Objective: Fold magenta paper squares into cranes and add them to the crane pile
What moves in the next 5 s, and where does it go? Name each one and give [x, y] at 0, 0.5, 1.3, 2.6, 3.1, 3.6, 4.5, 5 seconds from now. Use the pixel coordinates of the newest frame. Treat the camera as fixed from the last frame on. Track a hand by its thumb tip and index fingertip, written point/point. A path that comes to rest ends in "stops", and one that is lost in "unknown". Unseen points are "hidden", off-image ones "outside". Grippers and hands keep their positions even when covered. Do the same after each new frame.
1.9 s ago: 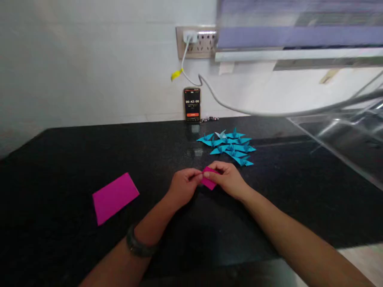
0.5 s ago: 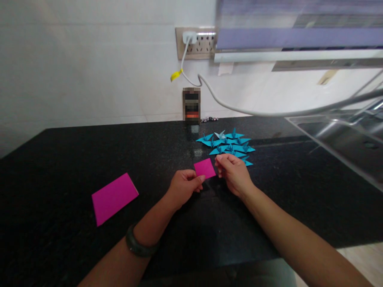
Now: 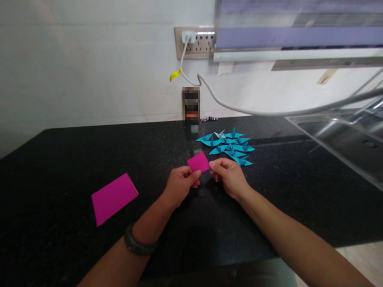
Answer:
small folded magenta paper: [199, 164] [208, 174] [203, 171] [204, 174] [205, 173] [203, 174] [200, 180] [200, 175]
left hand: [203, 171]/[199, 179] [209, 181]/[202, 190] [204, 176]/[202, 175] [199, 168]/[201, 166] [200, 169]/[203, 170] [199, 169]/[201, 168] [202, 171]/[200, 172] [200, 168]/[198, 171]
right hand: [211, 162]/[213, 167] [215, 158]/[212, 163] [208, 167]/[210, 169] [211, 168]/[205, 166] [212, 168]/[206, 165] [210, 176]/[201, 173] [211, 181]/[201, 182] [201, 174]/[206, 178]

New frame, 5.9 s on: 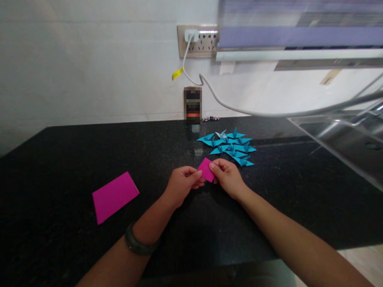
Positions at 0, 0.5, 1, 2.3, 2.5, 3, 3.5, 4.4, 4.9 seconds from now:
small folded magenta paper: [206, 170] [198, 172] [199, 172] [202, 169] [204, 173] stops
left hand: [206, 173]/[203, 176] [200, 169]/[203, 172] [200, 169]/[204, 173] [209, 174]/[209, 171] [209, 176]/[209, 172] [194, 161]/[197, 167] [194, 161]/[197, 173] [197, 166]/[197, 174] [198, 168]/[198, 175]
right hand: [209, 164]/[211, 171] [208, 174]/[209, 167] [208, 175]/[209, 168] [205, 171]/[207, 173] [204, 172]/[209, 162] [200, 176]/[205, 180] [199, 178]/[202, 181] [198, 180]/[201, 181] [202, 173]/[206, 180]

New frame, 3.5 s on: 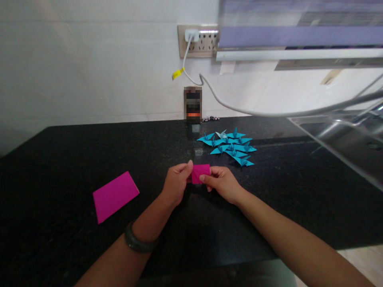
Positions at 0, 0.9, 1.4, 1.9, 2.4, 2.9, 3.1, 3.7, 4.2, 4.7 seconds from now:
small folded magenta paper: [200, 174] [202, 171] [201, 174] [202, 169] [203, 165] [202, 164] [202, 164] [204, 164] [203, 170] [204, 170]
left hand: [194, 161]/[197, 172] [197, 165]/[197, 173] [198, 167]/[198, 174] [196, 163]/[199, 166] [197, 168]/[196, 165] [203, 169]/[202, 163] [202, 169]/[201, 164] [201, 167]/[200, 165] [204, 173]/[200, 167] [198, 165]/[203, 170]
right hand: [199, 177]/[202, 180] [198, 179]/[201, 181] [202, 173]/[206, 179] [207, 173]/[201, 174] [205, 174]/[202, 174] [208, 170]/[206, 173] [207, 170]/[206, 173] [204, 171]/[208, 157] [199, 178]/[202, 181] [198, 175]/[200, 180]

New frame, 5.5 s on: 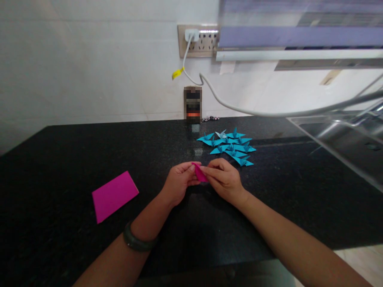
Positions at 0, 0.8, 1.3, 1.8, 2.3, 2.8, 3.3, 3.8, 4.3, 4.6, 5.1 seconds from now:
left hand: [198, 166]/[201, 165] [199, 166]/[200, 171] [200, 167]/[201, 171] [198, 164]/[201, 170] [204, 170]/[202, 173] [204, 171]/[202, 173] [196, 162]/[199, 177] [199, 167]/[196, 172] [212, 185]/[208, 189] [207, 173]/[207, 178] [204, 171]/[201, 168]
right hand: [208, 173]/[199, 170] [205, 180]/[197, 177] [200, 175]/[203, 177] [199, 177]/[206, 181] [202, 176]/[207, 181] [202, 177]/[206, 180] [201, 179]/[206, 181] [200, 175]/[206, 180] [203, 172]/[210, 177] [203, 172]/[205, 173] [203, 172]/[203, 171]

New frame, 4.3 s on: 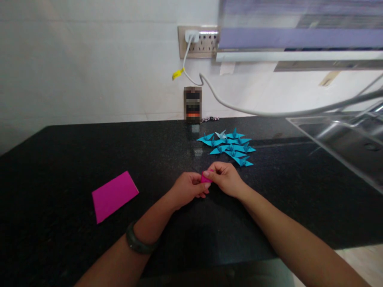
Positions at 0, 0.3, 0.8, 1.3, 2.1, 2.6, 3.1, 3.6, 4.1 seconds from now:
small folded magenta paper: [205, 179] [201, 168] [203, 174] [204, 179] [202, 178] [205, 171] [201, 171] [203, 174] [204, 175]
left hand: [212, 186]/[208, 189] [207, 174]/[207, 178] [204, 172]/[200, 168] [202, 173]/[200, 171] [202, 171]/[203, 177] [203, 171]/[198, 169] stops
right hand: [203, 173]/[210, 178] [203, 172]/[205, 174] [203, 173]/[203, 171] [207, 173]/[206, 174] [204, 173]/[206, 178] [206, 168]/[210, 174] [204, 170]/[205, 171] stops

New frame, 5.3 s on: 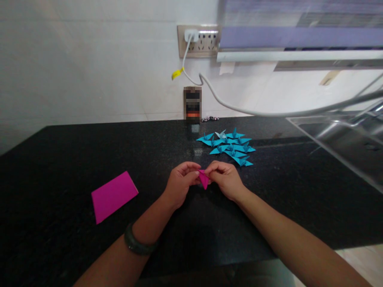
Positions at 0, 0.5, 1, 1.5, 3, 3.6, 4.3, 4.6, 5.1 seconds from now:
small folded magenta paper: [204, 178] [204, 175] [203, 179] [202, 178] [200, 171] [200, 169] [199, 165] stops
left hand: [201, 172]/[200, 169] [204, 170]/[202, 172] [203, 171]/[201, 175] [201, 171]/[200, 175] [202, 172]/[198, 165] [198, 168]/[196, 163] [204, 173]/[201, 158] [197, 165]/[199, 170] [200, 166]/[203, 167]
right hand: [206, 174]/[206, 174] [203, 171]/[204, 169] [203, 173]/[205, 177] [204, 171]/[204, 176] [205, 170]/[204, 164] [204, 173]/[204, 167] [204, 169]/[206, 176] [206, 166]/[206, 175] [210, 166]/[204, 157]

